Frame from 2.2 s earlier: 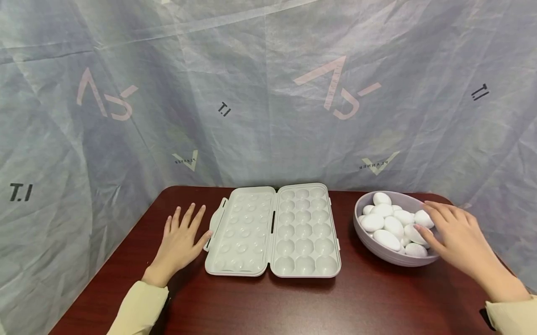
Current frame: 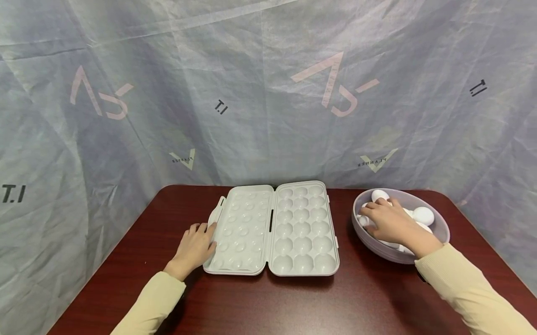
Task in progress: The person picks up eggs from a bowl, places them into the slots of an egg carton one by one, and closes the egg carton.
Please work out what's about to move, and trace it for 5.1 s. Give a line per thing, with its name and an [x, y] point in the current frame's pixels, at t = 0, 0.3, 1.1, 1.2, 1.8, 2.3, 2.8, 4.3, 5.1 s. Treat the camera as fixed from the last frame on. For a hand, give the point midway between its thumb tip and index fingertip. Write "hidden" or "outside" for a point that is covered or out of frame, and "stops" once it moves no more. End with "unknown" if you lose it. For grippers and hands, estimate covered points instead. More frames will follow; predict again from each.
white egg: [366, 221] [365, 219] [367, 212] [367, 211] [362, 204] [344, 202] [323, 199] [290, 195] [289, 196]
right hand: [365, 222] [366, 221] [367, 214] [368, 212] [361, 202] [344, 198] [321, 198] [289, 192] [289, 195]

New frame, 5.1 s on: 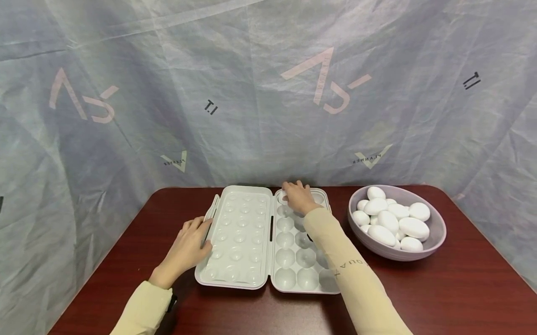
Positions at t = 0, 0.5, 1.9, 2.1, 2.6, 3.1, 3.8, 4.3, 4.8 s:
white egg: [376, 207] [376, 207] [376, 207] [376, 207] [376, 207] [376, 207] [370, 207] [369, 203] [360, 193]
right hand: [284, 196] [284, 195] [328, 194] [343, 195] [366, 203] [370, 210] [369, 209] [369, 205] [360, 192]

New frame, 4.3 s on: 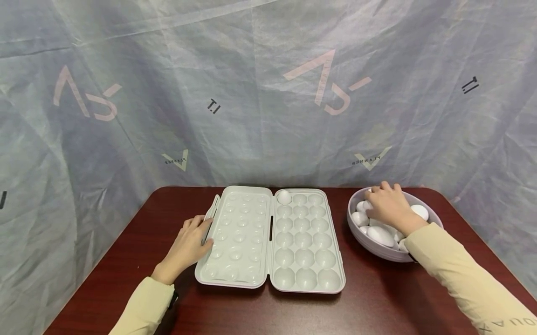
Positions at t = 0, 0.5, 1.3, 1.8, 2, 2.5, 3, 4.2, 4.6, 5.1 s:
white egg: [368, 204] [360, 193] [320, 187] [306, 190] [303, 192] [300, 196] stops
right hand: [368, 206] [359, 193] [319, 186] [304, 189] [301, 190] [300, 192] [300, 195] [299, 194] [304, 189] [325, 183]

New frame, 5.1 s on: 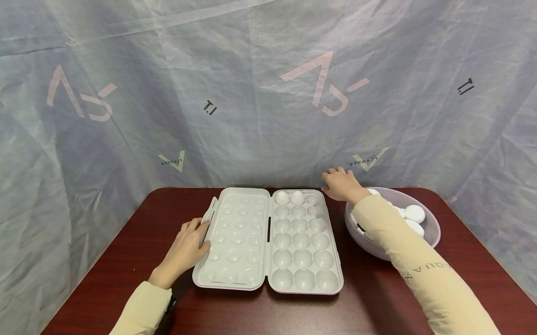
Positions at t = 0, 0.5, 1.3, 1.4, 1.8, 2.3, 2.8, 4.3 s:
white egg: [373, 194] [373, 194] [373, 194] [373, 194] [370, 196] [371, 197] [365, 187] [314, 191]
right hand: [323, 184] [354, 184] [368, 192] [368, 193] [369, 195] [370, 194] [364, 186] [313, 190]

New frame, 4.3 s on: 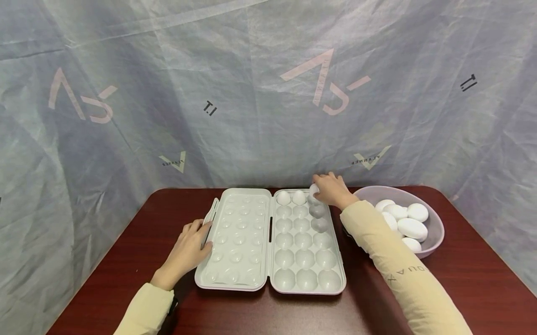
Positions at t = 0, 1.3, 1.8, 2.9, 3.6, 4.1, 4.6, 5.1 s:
white egg: [388, 221] [388, 221] [388, 221] [388, 221] [388, 221] [381, 220] [380, 220] [378, 206]
right hand: [315, 190] [313, 196] [313, 195] [355, 194] [378, 216] [382, 222] [382, 222] [378, 205]

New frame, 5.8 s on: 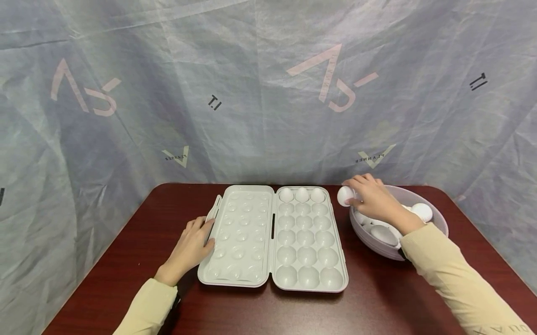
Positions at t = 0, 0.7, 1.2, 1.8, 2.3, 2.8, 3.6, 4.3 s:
white egg: [347, 196] [310, 198] [294, 198] [286, 205] stops
right hand: [346, 194] [309, 198] [293, 198] [285, 205] [285, 207] [286, 207] [307, 202] [349, 208]

